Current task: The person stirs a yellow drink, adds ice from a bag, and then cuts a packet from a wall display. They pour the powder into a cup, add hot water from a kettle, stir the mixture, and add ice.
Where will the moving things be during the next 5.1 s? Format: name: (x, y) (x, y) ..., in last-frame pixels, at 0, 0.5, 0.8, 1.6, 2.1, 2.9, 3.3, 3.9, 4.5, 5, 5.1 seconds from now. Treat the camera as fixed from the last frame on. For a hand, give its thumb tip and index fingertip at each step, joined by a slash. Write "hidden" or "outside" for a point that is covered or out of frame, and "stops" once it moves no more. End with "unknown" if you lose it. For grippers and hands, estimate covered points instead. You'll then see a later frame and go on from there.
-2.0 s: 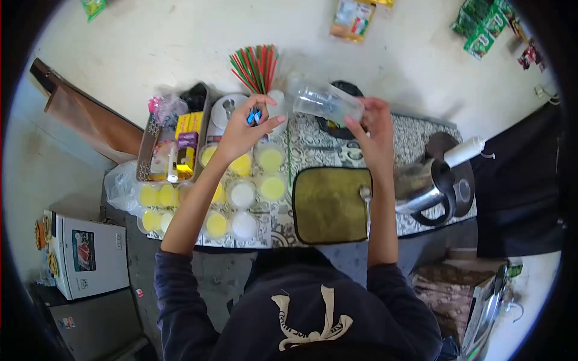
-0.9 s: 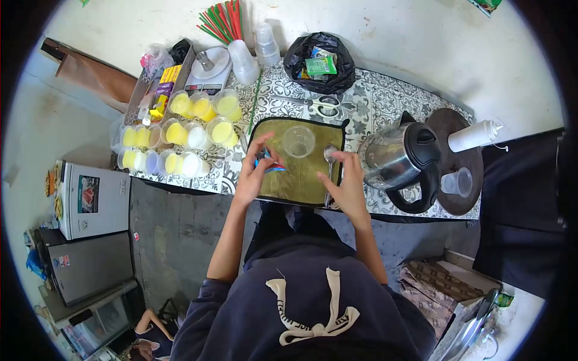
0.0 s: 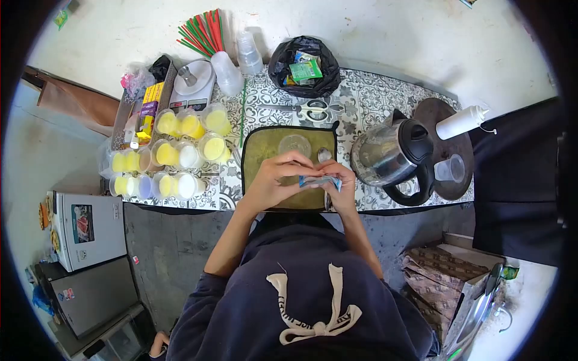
blue powder packet: (319, 182) (303, 166) (302, 161) (289, 167) (286, 169) (271, 158) (265, 156) (274, 156) stops
metal spoon: (325, 159) (325, 159) (325, 159) (325, 159) (325, 159) (325, 159) (330, 172) (311, 159) (300, 167) (296, 177) (296, 177)
left hand: (309, 187)/(318, 169) (287, 168)/(290, 153) (286, 167)/(290, 155) (305, 184)/(298, 138) (304, 178)/(293, 143) (295, 162)/(273, 136) (291, 167)/(271, 134) (291, 164)/(276, 135) (296, 159)/(275, 138) (289, 159)/(271, 141) (289, 158)/(269, 142)
right hand: (315, 183)/(319, 172) (310, 169)/(301, 162) (308, 165)/(304, 150) (306, 178)/(303, 167) (296, 168)/(297, 160) (335, 160)/(328, 152) (335, 185)/(329, 182) (308, 157)/(304, 133) (297, 170)/(295, 161) (294, 184)/(295, 181) (296, 183)/(297, 181)

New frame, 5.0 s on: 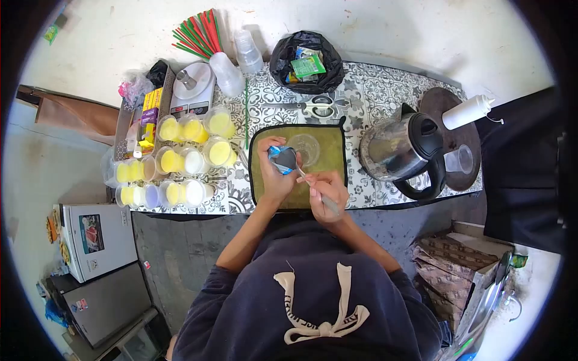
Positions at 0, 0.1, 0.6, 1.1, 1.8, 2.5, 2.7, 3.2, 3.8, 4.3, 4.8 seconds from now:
metal spoon: (307, 180) (307, 180) (308, 163) (315, 157) (323, 155) (319, 150) (308, 159) (304, 177) (308, 175) (307, 171) (328, 160)
left hand: (298, 160)/(278, 143) (298, 159)/(277, 144) (294, 158)/(273, 141) (294, 159)/(272, 138) (297, 160)/(270, 139) (296, 165)/(278, 140) (295, 164)/(279, 143) (295, 160)/(275, 150) (293, 163)/(275, 154) (291, 162)/(272, 147) (286, 159)/(268, 142)
right hand: (305, 187)/(307, 184) (307, 186)/(308, 185) (332, 162)/(333, 158) (342, 151)/(342, 147) (339, 160)/(335, 152) (341, 143)/(345, 125) (317, 161)/(311, 148) (308, 186)/(299, 182) (322, 173)/(324, 170) (322, 173)/(329, 173) (355, 160)/(362, 160)

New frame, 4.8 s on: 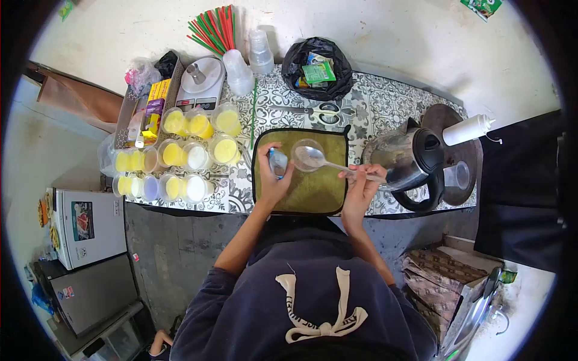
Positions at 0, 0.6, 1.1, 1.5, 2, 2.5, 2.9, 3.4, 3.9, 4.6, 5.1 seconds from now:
blue powder packet: (277, 162) (281, 130) (300, 122) (294, 119) stops
metal spoon: (334, 166) (312, 162) (317, 170) stops
steel electric kettle: (406, 161) (406, 161) (406, 161) (404, 162) (409, 158) (375, 159) (366, 154) (365, 152) (365, 155) (381, 160) (398, 157)
left hand: (292, 162)/(276, 144) (283, 132)/(286, 122) (289, 132)/(302, 124) (293, 172)/(288, 131) (321, 166)/(312, 142) (321, 163)/(313, 143) (320, 166)/(312, 142) (320, 165)/(313, 145) (319, 164)/(313, 144) (320, 164)/(312, 143) (323, 168)/(312, 142)
right hand: (361, 168)/(368, 169) (319, 177)/(309, 168) (334, 183)/(344, 157) (426, 186)/(437, 186) (435, 178)/(448, 172) (396, 175)/(408, 149) (382, 168)/(390, 140) (381, 166)/(389, 135) (380, 166)/(391, 137) (406, 167)/(420, 149) (431, 180)/(440, 176)

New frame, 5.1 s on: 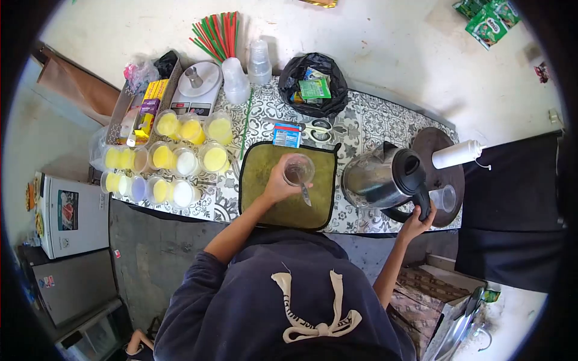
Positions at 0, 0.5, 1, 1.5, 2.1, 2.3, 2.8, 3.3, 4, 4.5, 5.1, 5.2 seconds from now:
clear plastic cup: (298, 171) (303, 166) (304, 155) (319, 126) (326, 133) (317, 149) (301, 164) stops
metal spoon: (303, 189) (309, 180) (322, 163) (335, 123) (344, 124) (326, 145) (309, 164) (303, 170) (303, 171) (303, 170) (301, 174) (300, 173)
left hand: (310, 185)/(301, 158) (314, 184)/(310, 153) (319, 170)/(313, 140) (326, 145)/(339, 110) (340, 151)/(337, 117) (332, 163)/(325, 131) (312, 175)/(305, 150) (305, 178)/(297, 153) (307, 175)/(301, 151) stops
right hand: (417, 203)/(426, 200) (313, 188)/(306, 181) (325, 165)/(318, 157) (332, 114)/(321, 111) (336, 127)/(331, 120) (333, 145)/(327, 138) (317, 168)/(313, 164) (310, 181)/(303, 175) (308, 192)/(295, 184) (309, 190)/(297, 180) (309, 197)/(297, 188) (306, 197)/(295, 190)

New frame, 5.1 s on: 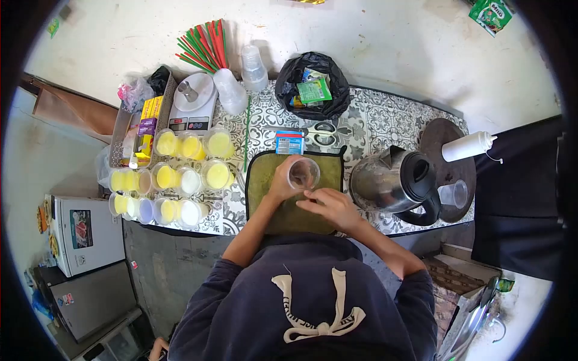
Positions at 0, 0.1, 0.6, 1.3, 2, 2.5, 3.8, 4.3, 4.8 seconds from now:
clear plastic cup: (303, 174) (303, 175) (304, 175) (306, 173) (300, 169) (279, 210) (99, 272) (78, 219) (74, 177)
metal spoon: (305, 188) (303, 187) (305, 185) (310, 183) (307, 176) (281, 217) (90, 261) (92, 185) (117, 167)
left hand: (312, 182)/(304, 159) (312, 183)/(305, 160) (313, 183)/(307, 162) (313, 183)/(306, 158) (312, 176)/(300, 154) (296, 213)/(275, 189) (103, 269)/(93, 264) (81, 217)/(76, 212) (76, 181)/(74, 171)
right hand: (315, 209)/(302, 202) (312, 210)/(300, 204) (315, 202)/(301, 197) (320, 199)/(306, 191) (312, 183)/(303, 177) (287, 213)/(274, 204) (86, 250)/(86, 249) (94, 182)/(95, 184) (117, 172)/(120, 168)

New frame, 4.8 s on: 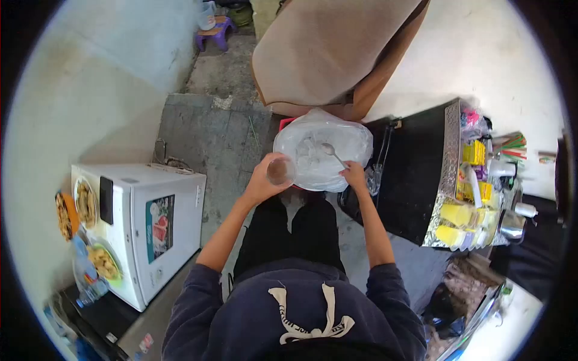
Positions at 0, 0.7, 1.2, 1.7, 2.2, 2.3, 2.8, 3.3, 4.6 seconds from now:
clear plastic cup: (279, 171) (283, 153) (293, 156) (299, 156) (291, 148) (290, 148) (287, 150) hidden (296, 151)
metal spoon: (336, 157) (323, 154) (329, 148) (316, 154) (331, 141) (326, 142) (320, 156) (318, 150) (323, 145)
left hand: (291, 182)/(285, 158) (294, 162)/(284, 141) (301, 164)/(295, 145) (309, 165)/(300, 143) (301, 155)/(293, 137) (300, 156)/(292, 138) (297, 158)/(288, 140) unknown
right hand: (344, 168)/(343, 161) (333, 158)/(330, 156) (342, 152)/(339, 151) (331, 166)/(329, 160) (339, 152)/(338, 147) (335, 151)/(334, 146) (324, 156)/(321, 155) (329, 152)/(326, 151) (338, 154)/(334, 148)

